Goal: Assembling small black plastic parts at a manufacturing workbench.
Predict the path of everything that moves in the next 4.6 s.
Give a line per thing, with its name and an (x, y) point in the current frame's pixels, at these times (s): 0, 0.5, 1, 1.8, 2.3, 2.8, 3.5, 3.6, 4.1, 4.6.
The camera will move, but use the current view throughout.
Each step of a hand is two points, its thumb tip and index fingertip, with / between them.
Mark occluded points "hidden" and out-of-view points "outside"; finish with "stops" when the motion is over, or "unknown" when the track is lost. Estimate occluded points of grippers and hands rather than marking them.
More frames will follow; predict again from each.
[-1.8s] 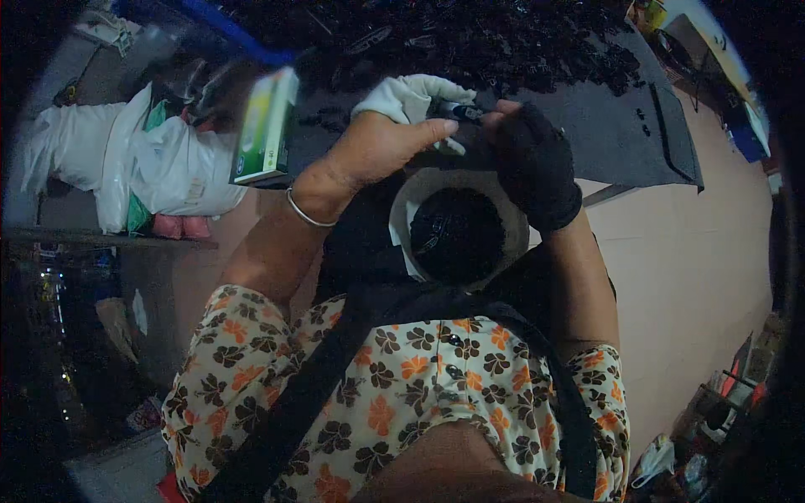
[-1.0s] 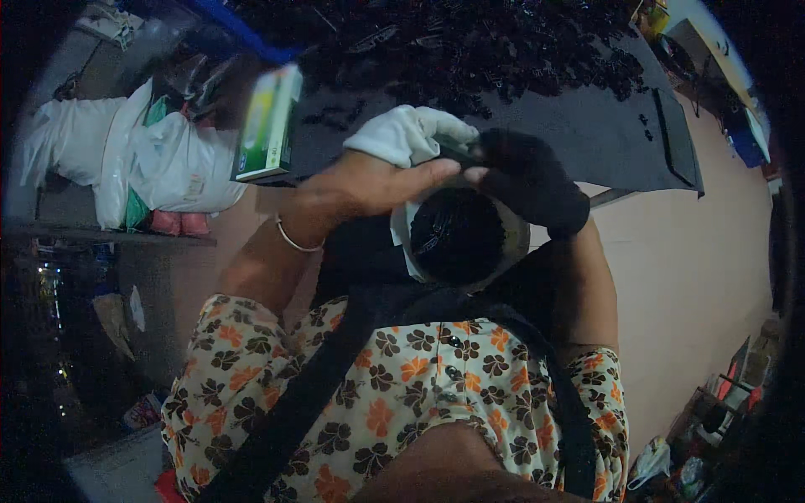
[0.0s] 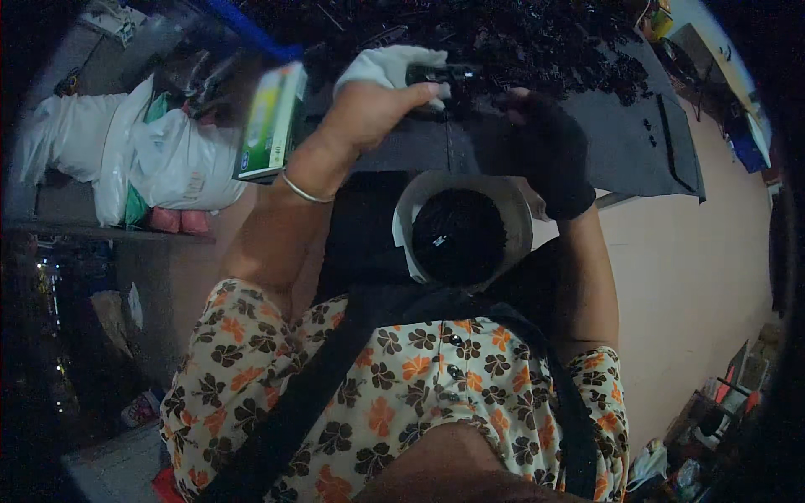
black plastic hair clip: (447, 74) (468, 115) (467, 109) (463, 133) hidden hidden hidden hidden hidden hidden
black plastic hair clip: hidden hidden hidden hidden hidden (398, 64) (453, 118) (455, 121) (467, 115) (471, 117)
left hand: (436, 84)/(444, 58) (464, 130)/(476, 105) (441, 117)/(447, 104) (448, 156)/(453, 128) (384, 110)/(388, 59) (379, 78)/(384, 62) (456, 132)/(470, 106) (457, 134)/(469, 109) (447, 134)/(453, 112) (458, 162)/(470, 137)
right hand: (506, 123)/(507, 96) (503, 138)/(498, 128) (498, 136)/(498, 127) (465, 137)/(474, 126) (478, 153)/(482, 136) (500, 113)/(503, 97) (490, 140)/(487, 129) (491, 140)/(488, 131) (495, 132)/(496, 127) (479, 143)/(476, 146)

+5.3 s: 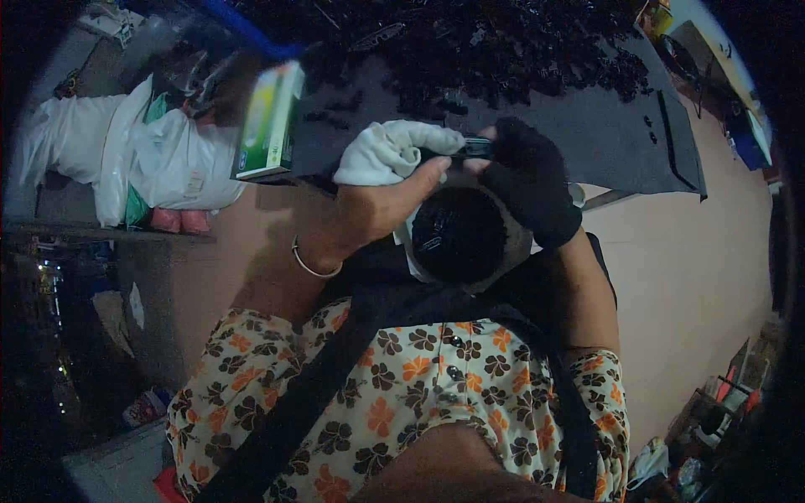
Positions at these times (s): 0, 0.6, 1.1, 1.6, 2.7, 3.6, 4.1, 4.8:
black plastic hair clip: hidden hidden (430, 54) (467, 116) (491, 119) (474, 147) hidden hidden
left hand: (443, 160)/(449, 144) (422, 60)/(454, 51) (414, 56)/(425, 46) (465, 100)/(483, 88) (471, 154)/(487, 118) (460, 156)/(477, 141) (465, 135)/(467, 106) (443, 54)/(449, 35)
right hand: (473, 164)/(481, 144) (516, 111)/(522, 88) (523, 116)/(522, 91) (503, 142)/(500, 131) (489, 146)/(490, 144) (476, 157)/(481, 132) (490, 149)/(494, 141) (519, 97)/(516, 66)

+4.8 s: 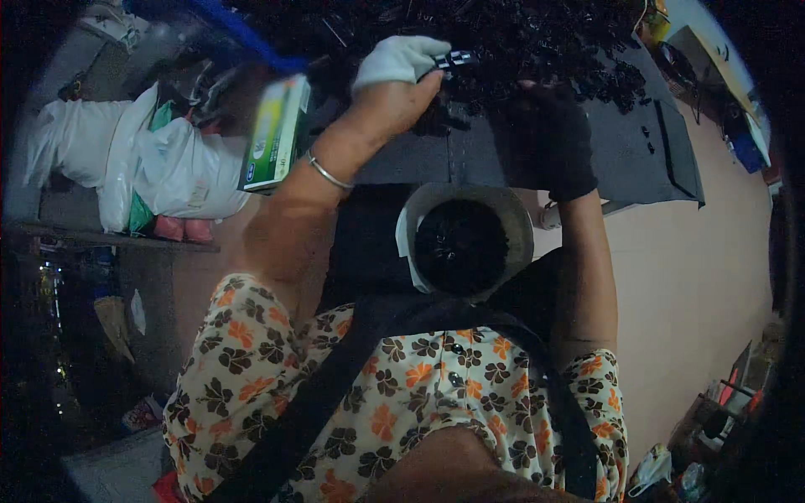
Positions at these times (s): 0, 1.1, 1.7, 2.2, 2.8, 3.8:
black plastic hair clip: (450, 59) (493, 91) (469, 127) hidden hidden hidden
black plastic hair clip: hidden hidden hidden hidden (429, 69) (456, 114)
left hand: (439, 71)/(445, 51) (479, 145)/(500, 109) (447, 152)/(456, 121) (419, 83)/(421, 53) (413, 76)/(415, 61) (445, 127)/(456, 103)
right hand: (514, 111)/(511, 81) (502, 121)/(494, 120) (465, 137)/(466, 131) (485, 160)/(493, 147) (515, 115)/(515, 99) (489, 121)/(488, 104)

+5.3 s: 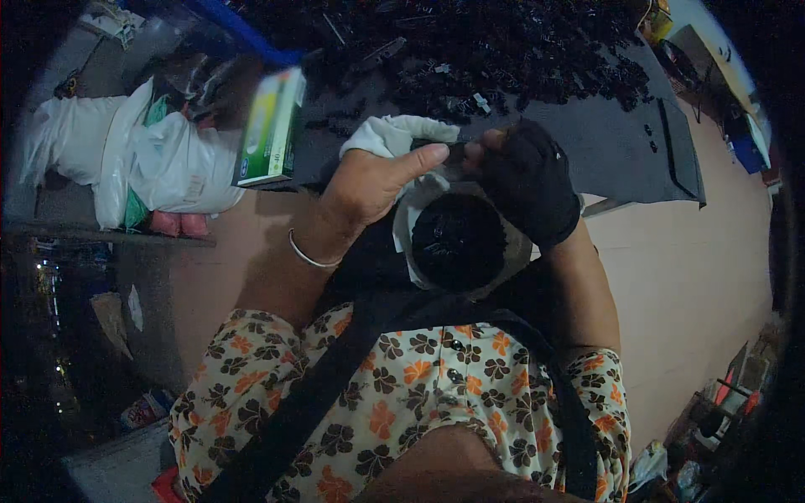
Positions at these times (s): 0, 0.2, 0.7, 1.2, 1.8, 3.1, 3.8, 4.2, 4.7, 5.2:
black plastic hair clip: hidden hidden hidden (397, 60) (478, 101) hidden hidden hidden hidden hidden
black plastic hair clip: hidden hidden hidden hidden hidden hidden (423, 98) (438, 108) (449, 124) (440, 120)
left hand: (439, 150)/(451, 134) (441, 156)/(448, 139) (422, 139)/(420, 93) (387, 70)/(391, 44) (464, 148)/(474, 120) (383, 69)/(390, 61) (417, 109)/(416, 80) (429, 121)/(433, 98) (448, 138)/(457, 112) (441, 137)/(451, 112)
right hand: (474, 170)/(470, 155) (466, 167)/(464, 139) (479, 167)/(486, 148) (483, 116)/(486, 97) (477, 125)/(471, 124) (474, 128)/(479, 102) (469, 134)/(470, 113) (489, 131)/(485, 111) (482, 147)/(477, 130) (487, 145)/(482, 133)

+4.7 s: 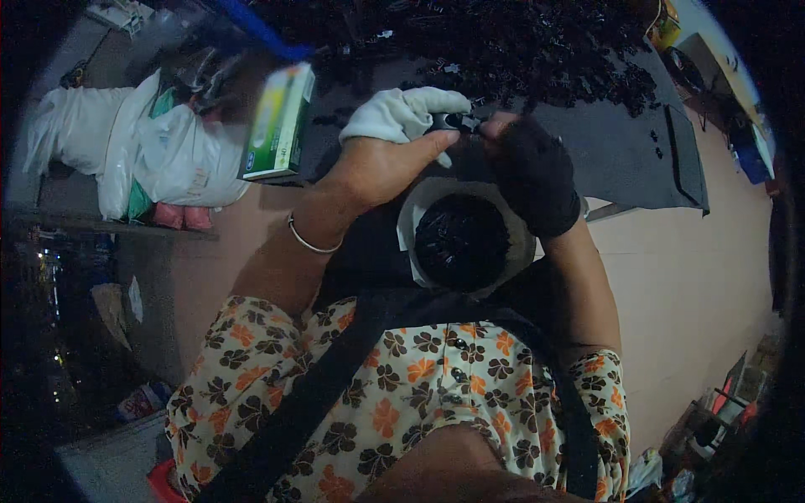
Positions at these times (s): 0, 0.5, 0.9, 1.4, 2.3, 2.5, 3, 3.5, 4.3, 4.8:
black plastic hair clip: (455, 122) (446, 118) (480, 109) (460, 141) hidden hidden hidden hidden hidden hidden
black plastic hair clip: hidden hidden hidden hidden (398, 61) (419, 79) (459, 117) (470, 107) (465, 150) hidden
left hand: (453, 136)/(464, 110) (447, 135)/(457, 110) (468, 156)/(480, 126) (452, 157)/(455, 138) (373, 80)/(378, 66) (395, 86)/(398, 68) (446, 132)/(462, 103) (450, 131)/(454, 110) (452, 168)/(456, 139) (396, 81)/(401, 52)
right hand: (487, 147)/(483, 129) (492, 144)/(488, 131) (483, 137)/(479, 134) (473, 148)/(482, 128) (475, 130)/(478, 107) (482, 122)/(481, 103) (488, 140)/(484, 124) (488, 129)/(487, 121) (476, 168)/(475, 137) (504, 126)/(510, 104)

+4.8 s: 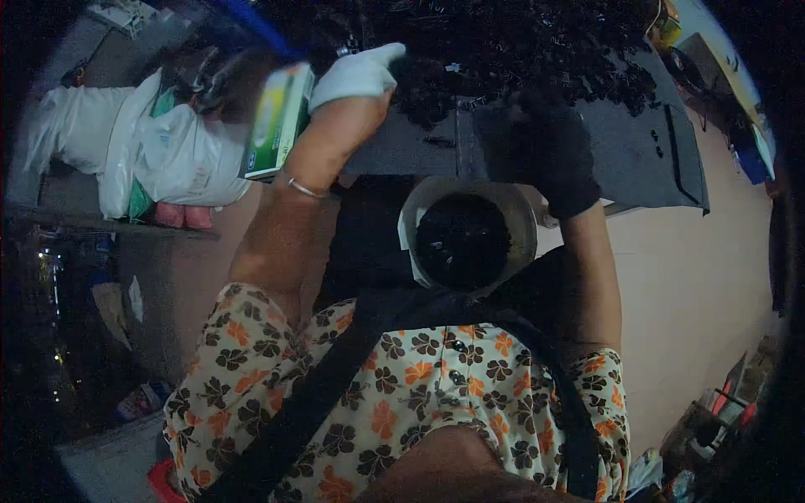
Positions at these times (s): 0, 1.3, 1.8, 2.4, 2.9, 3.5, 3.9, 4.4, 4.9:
black plastic hair clip: hidden (455, 114) (468, 101) (455, 159) hidden hidden hidden hidden hidden
black plastic hair clip: hidden hidden hidden hidden hidden (445, 97) (451, 114) (461, 127) (447, 149)
left hand: (397, 80)/(402, 52) (444, 128)/(455, 101) (459, 142)/(464, 108) (441, 173)/(446, 146) (385, 70)/(388, 50) (429, 104)/(433, 82) (438, 136)/(448, 109) (443, 145)/(439, 126) (439, 160)/(442, 140)
right hand: (505, 125)/(511, 103) (487, 139)/(481, 127) (477, 124)/(478, 127) (458, 179)/(469, 152) (452, 159)/(444, 134) (482, 117)/(472, 103) (475, 139)/(474, 119) (471, 152)/(478, 127) (463, 168)/(473, 141)

